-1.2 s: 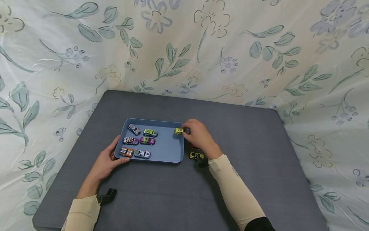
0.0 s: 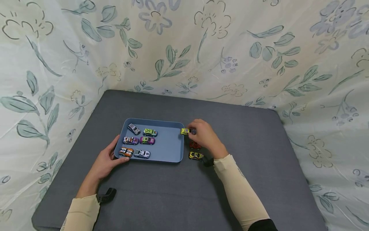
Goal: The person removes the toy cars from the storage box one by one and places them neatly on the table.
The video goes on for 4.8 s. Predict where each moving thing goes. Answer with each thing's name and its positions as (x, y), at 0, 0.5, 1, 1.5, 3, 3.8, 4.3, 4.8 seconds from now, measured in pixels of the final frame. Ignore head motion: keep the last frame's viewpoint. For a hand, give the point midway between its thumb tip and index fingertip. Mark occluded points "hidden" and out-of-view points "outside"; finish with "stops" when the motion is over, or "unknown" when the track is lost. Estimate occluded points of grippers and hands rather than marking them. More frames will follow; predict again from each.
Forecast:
lime yellow and white toy car: (187, 132) (191, 133) (194, 134) stops
right hand: (190, 132) (192, 132) (195, 133) (196, 134) (197, 136) (195, 130) (188, 132) (178, 136)

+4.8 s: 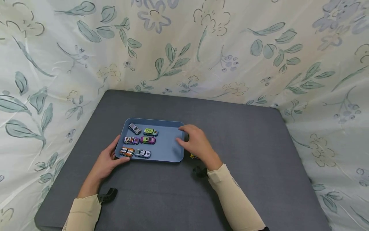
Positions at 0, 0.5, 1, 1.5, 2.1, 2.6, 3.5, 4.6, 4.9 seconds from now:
right hand: (178, 135) (172, 138) (166, 140) (161, 143) (155, 146) (149, 149) (145, 152) stops

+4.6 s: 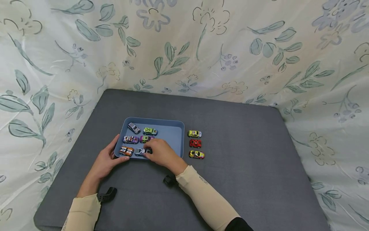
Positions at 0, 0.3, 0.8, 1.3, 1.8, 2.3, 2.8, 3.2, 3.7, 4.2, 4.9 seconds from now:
silver-white toy car: (142, 152) (144, 152) (150, 148) (160, 147) (168, 145) (173, 146) (177, 146) (179, 146) (183, 145) (187, 146) (193, 148)
right hand: (144, 153) (145, 151) (152, 147) (162, 147) (170, 146) (176, 147) (180, 148) (182, 147) (187, 147) (190, 147) (196, 148)

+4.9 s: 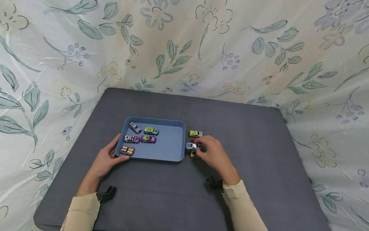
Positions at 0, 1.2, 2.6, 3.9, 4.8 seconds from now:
silver-white toy car: (194, 147) (213, 152) (215, 156) hidden (214, 157)
right hand: (197, 148) (216, 152) (219, 156) (189, 142) (167, 140)

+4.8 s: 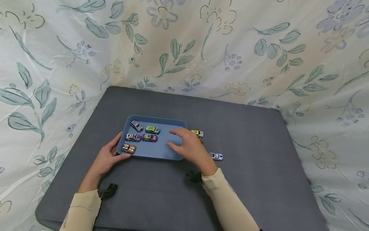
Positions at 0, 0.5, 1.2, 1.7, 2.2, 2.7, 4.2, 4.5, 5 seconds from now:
purple and green toy car: (149, 137) (149, 137) (149, 137) (149, 137) (149, 137) (149, 137) (152, 139) (156, 138) (159, 138)
right hand: (169, 139) (162, 137) (159, 138) (155, 137) (153, 137) (153, 137) (154, 139) (158, 139) (161, 139)

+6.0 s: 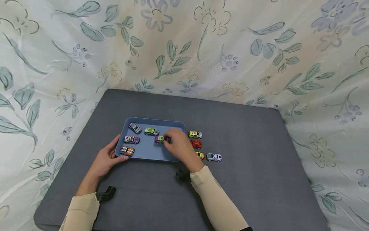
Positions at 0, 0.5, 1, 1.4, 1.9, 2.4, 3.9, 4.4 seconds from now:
purple and green toy car: (162, 139) (169, 139) (175, 139) (182, 137) (190, 136) (195, 136) (211, 148) (211, 148)
right hand: (164, 140) (171, 140) (178, 139) (185, 138) (193, 137) (199, 138) (214, 149) (215, 149)

